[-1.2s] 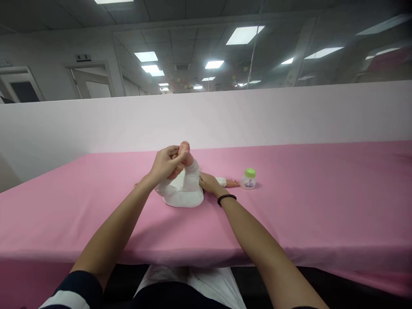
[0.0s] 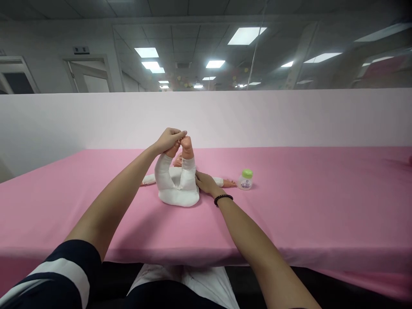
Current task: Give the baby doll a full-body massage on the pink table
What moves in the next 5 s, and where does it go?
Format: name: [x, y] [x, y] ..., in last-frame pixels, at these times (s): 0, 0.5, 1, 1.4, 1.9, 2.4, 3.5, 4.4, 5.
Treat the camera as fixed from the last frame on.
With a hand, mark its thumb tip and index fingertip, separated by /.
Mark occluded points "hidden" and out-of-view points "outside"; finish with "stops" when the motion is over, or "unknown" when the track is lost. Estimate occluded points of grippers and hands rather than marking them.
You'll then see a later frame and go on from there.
left hand: [189, 132]/[179, 141] [207, 226]/[190, 219] [192, 284]/[182, 267] [185, 272]/[173, 243] [202, 283]/[191, 259] [208, 276]/[196, 250] [191, 139]/[181, 144] [199, 137]/[194, 132] [170, 131]/[174, 128]

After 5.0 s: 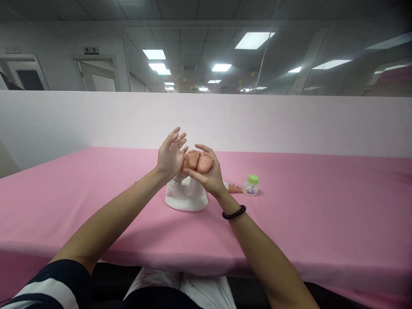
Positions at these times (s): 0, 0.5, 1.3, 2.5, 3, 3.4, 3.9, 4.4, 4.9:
left hand: [177, 131]/[181, 129] [157, 168]/[160, 168] [166, 176]/[168, 178] [184, 151]/[179, 149] unknown
right hand: [184, 170]/[195, 146] [178, 151]/[187, 148] [173, 252]/[169, 256] [197, 148]/[198, 152] [190, 158]/[194, 157] stops

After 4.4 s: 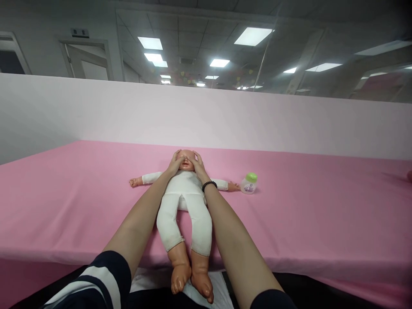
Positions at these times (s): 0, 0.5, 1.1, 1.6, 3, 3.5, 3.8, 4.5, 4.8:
left hand: [184, 157]/[181, 150] [183, 156]/[181, 150] [181, 156]/[181, 150] [182, 156]/[181, 151] [185, 169]/[178, 152] stops

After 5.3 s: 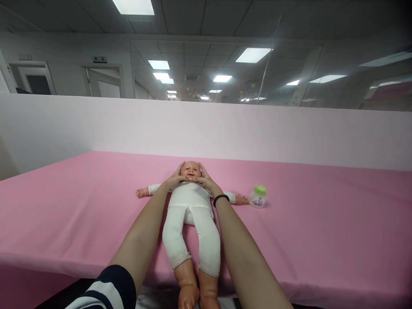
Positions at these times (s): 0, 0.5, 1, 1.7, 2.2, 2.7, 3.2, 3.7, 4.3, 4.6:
baby doll in white bodysuit: [189, 205] [190, 205] [189, 195] [190, 195] [190, 197] [190, 201] stops
small clear bottle with green cap: [258, 197] [258, 197] [258, 197] [258, 197] [258, 197] [258, 197] [240, 197] [213, 202] [235, 205] [240, 203]
left hand: [191, 179]/[184, 162] [192, 178]/[185, 163] [193, 174]/[187, 160] [192, 174]/[186, 161] [187, 176]/[183, 166] [167, 187]/[168, 177] [173, 168]/[182, 165] [186, 174]/[202, 182] [187, 175]/[204, 183] [191, 176]/[203, 168]
right hand: [194, 173]/[197, 164] [192, 178]/[200, 164] [191, 173]/[199, 161] [192, 174]/[199, 160] [193, 174]/[200, 168] [216, 188]/[219, 190] [237, 191]/[236, 185] [208, 178]/[205, 178] [225, 183]/[227, 178] [181, 191]/[174, 174]

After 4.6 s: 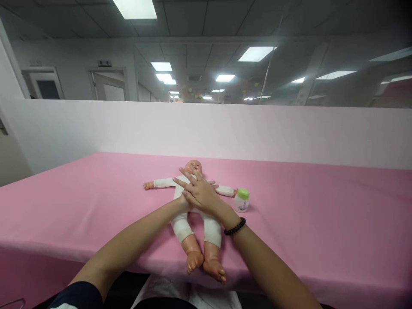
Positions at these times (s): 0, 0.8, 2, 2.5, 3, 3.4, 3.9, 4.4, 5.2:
left hand: [195, 176]/[206, 168] [199, 197]/[206, 191] [194, 190]/[193, 183] [193, 189]/[196, 183] [192, 188]/[189, 193] [190, 188]/[189, 190] [192, 190]/[191, 183] [195, 190]/[200, 186] [194, 190]/[197, 182]
right hand: [186, 189]/[178, 173] [190, 192]/[187, 181] [192, 192]/[195, 181] [193, 192]/[191, 182] [198, 189]/[194, 190] [196, 190]/[197, 189] [194, 191]/[196, 181] [196, 191]/[191, 184] [194, 191]/[194, 181]

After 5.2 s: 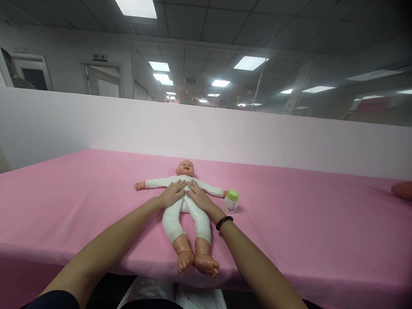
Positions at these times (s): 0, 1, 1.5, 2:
left hand: [186, 191]/[189, 183] [163, 188]/[165, 178] [149, 180]/[144, 173] [158, 173]/[154, 169]
right hand: [186, 191]/[186, 181] [214, 194]/[212, 184] [227, 189]/[226, 179] [216, 176]/[231, 171]

